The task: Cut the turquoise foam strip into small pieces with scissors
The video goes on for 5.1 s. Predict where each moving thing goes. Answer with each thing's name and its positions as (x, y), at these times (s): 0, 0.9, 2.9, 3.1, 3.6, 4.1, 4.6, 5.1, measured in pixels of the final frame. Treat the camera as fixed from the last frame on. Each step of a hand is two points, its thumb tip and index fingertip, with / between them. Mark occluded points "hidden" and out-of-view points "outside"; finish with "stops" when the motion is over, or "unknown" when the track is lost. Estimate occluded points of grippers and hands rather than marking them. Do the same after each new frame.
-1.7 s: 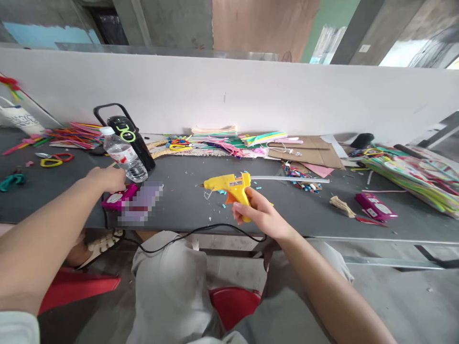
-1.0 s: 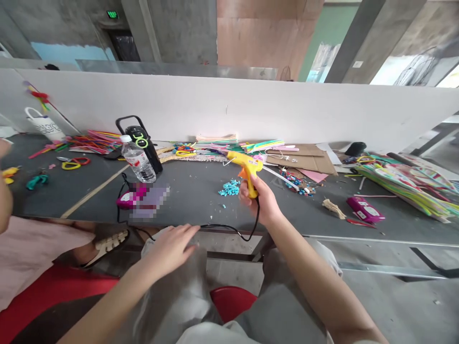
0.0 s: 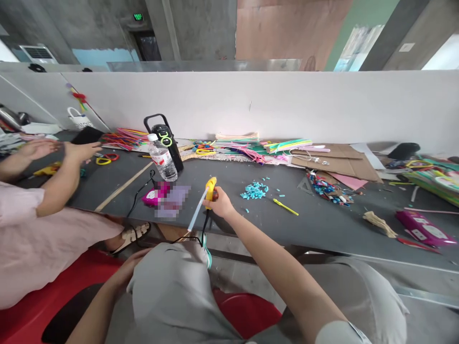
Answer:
scissors with red and yellow handles: (204, 148) (204, 148) (205, 131) (226, 118) (277, 169) (270, 174) (283, 165) (271, 173)
right hand: (201, 202)/(211, 194) (269, 203)/(271, 202) (209, 134)/(205, 129) (225, 123)/(221, 119) (278, 183)/(278, 172) (298, 178)/(279, 179) (298, 183)/(289, 182) (292, 192)/(283, 188)

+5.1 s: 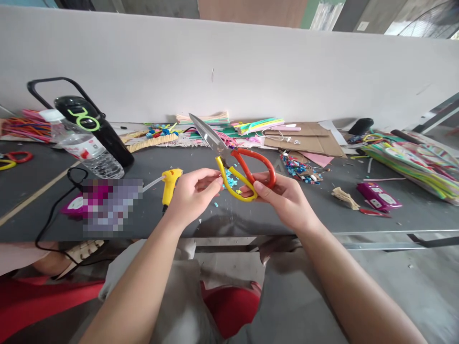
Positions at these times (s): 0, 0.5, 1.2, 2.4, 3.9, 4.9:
scissors with red and yellow handles: (229, 160) (229, 166) (251, 151) (237, 157) (239, 157) (224, 169)
left hand: (225, 180)/(224, 178) (220, 182)/(221, 186) (242, 229)/(228, 239) (229, 186)/(231, 188) (252, 223)/(243, 232) (233, 190)/(234, 201)
right hand: (258, 184)/(249, 179) (251, 187)/(247, 183) (273, 173)/(264, 171) (267, 180)/(256, 181) (270, 175)/(259, 177) (256, 189)/(259, 163)

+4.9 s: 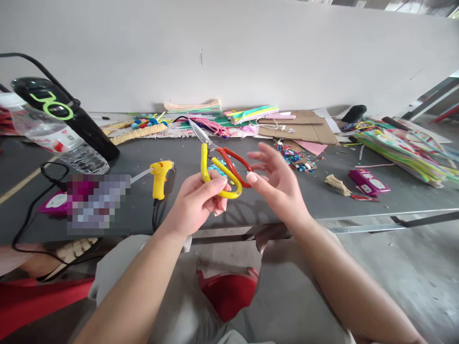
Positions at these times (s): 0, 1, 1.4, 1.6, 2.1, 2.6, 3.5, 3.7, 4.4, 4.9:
scissors with red and yellow handles: (214, 158) (213, 168) (215, 165) (216, 164) (198, 142) (195, 138) (222, 157) (228, 158) (234, 163) (230, 161)
left hand: (224, 180)/(226, 192) (227, 179)/(225, 193) (227, 182)/(224, 194) (222, 183)/(219, 194) (209, 180)/(205, 190) (206, 184)/(205, 193) (233, 200)/(227, 183) (237, 202)/(232, 184) (242, 203)/(237, 190) (236, 203)/(236, 193)
right hand: (249, 178)/(252, 151) (241, 203)/(234, 206) (243, 197)/(238, 201) (258, 188)/(258, 193) (248, 215)/(266, 227) (243, 195)/(242, 206) (259, 181)/(245, 184) (244, 196)/(241, 193) (243, 196)/(241, 199) (259, 182)/(263, 193)

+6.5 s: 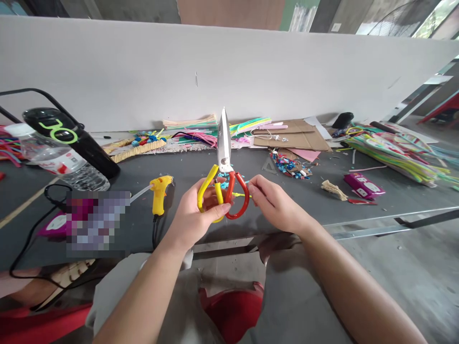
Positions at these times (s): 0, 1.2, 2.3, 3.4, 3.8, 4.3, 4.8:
scissors with red and yellow handles: (224, 173) (227, 176) (219, 185) (225, 187) (221, 188) (225, 186) (228, 184)
left hand: (233, 204)/(225, 181) (234, 207)/(229, 183) (207, 186)/(208, 185) (209, 198)/(207, 194) (205, 190)/(201, 186) (214, 191)/(213, 189) (220, 190)/(216, 190)
right hand: (251, 187)/(254, 198) (243, 191)/(243, 205) (243, 203)/(241, 209) (256, 195)/(246, 201) (257, 200)/(245, 205) (257, 187)/(249, 202) (254, 180)/(250, 197)

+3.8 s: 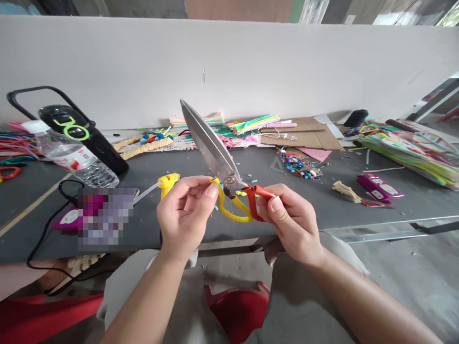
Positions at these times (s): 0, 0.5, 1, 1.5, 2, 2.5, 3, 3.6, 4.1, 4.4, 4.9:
scissors with red and yellow handles: (232, 186) (235, 184) (238, 182) (241, 175) (252, 167) (255, 165) (258, 166) (260, 166) (262, 164) (261, 167) (251, 170)
left hand: (215, 188)/(211, 184) (223, 189)/(222, 188) (229, 189)/(225, 188) (238, 196)/(234, 194) (255, 213)/(244, 200) (245, 204)/(241, 201) (255, 213)/(244, 206) (261, 215)/(245, 206) (259, 205)/(262, 204) (258, 217)/(272, 214) (264, 219)/(274, 214)
right hand: (271, 200)/(257, 204) (269, 186)/(260, 202) (266, 179)/(260, 197) (266, 173)/(264, 189) (274, 169)/(270, 182) (277, 168)/(273, 181) (278, 170)/(274, 183) (280, 167)/(275, 184) (276, 171)/(280, 178) (273, 174)/(278, 183) (251, 184)/(254, 196)

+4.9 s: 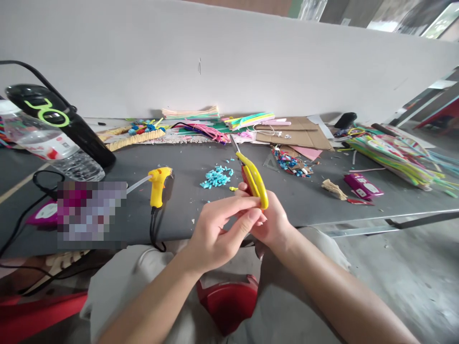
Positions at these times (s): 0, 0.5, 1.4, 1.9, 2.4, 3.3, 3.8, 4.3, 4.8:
scissors with red and yellow handles: (245, 165) (241, 166) (215, 164) (220, 161) (241, 170) (241, 170) (214, 161) (210, 161) (214, 164)
left hand: (258, 215)/(267, 210) (237, 193)/(232, 184) (201, 168)/(217, 172) (223, 203)/(219, 159) (246, 214)/(242, 174) (244, 215)/(241, 173) (191, 168)/(215, 160) (204, 173)/(216, 163) (212, 175)/(225, 167)
right hand: (245, 180)/(247, 192) (235, 181)/(238, 196) (246, 176)/(232, 193) (245, 177)/(240, 177) (239, 184)/(235, 183) (249, 182)/(244, 187) (253, 268)/(247, 271) (222, 210)/(215, 207) (228, 210)/(222, 217)

